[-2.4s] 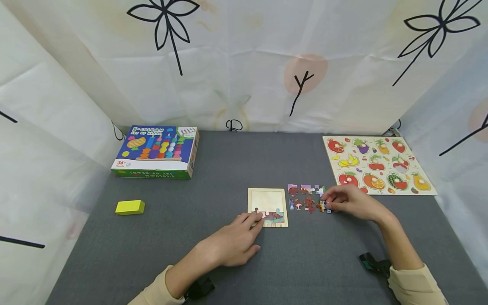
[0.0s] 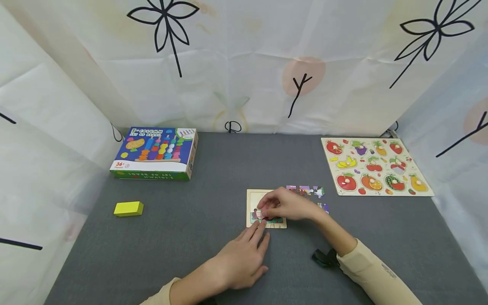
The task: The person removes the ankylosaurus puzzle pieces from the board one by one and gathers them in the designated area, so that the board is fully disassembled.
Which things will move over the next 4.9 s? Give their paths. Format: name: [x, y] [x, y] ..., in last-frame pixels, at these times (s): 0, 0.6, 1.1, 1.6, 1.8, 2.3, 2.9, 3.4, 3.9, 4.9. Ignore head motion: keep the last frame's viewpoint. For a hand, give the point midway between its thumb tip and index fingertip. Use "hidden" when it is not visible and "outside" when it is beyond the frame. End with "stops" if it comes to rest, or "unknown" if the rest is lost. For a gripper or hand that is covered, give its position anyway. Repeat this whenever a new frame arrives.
teal and red corner jigsaw piece: [255, 215] [255, 216] [256, 214] [266, 217] [273, 217] [292, 218] [296, 222] stops
right hand: [261, 213] [256, 214] [258, 210] [268, 212] [275, 213] [293, 214] [298, 218] [299, 218] [291, 218] [267, 218]

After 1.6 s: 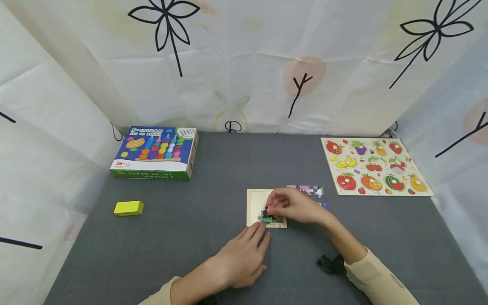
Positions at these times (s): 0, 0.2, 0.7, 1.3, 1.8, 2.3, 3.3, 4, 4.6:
teal and red corner jigsaw piece: [266, 216] [273, 216] [292, 217] [297, 221] stops
right hand: [269, 211] [275, 212] [293, 214] [298, 218] [299, 217] [291, 217] [267, 217] stops

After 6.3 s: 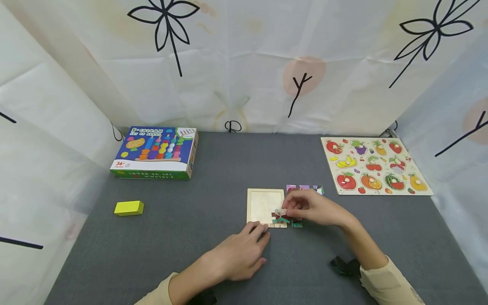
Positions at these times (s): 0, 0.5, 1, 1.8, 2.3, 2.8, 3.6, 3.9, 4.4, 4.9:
red and teal edge jigsaw piece: [281, 216] [303, 217] [311, 221] stops
right hand: [286, 214] [305, 216] [310, 219] [309, 218] [308, 217] [295, 217] [277, 216] [276, 221] [276, 224] [278, 219]

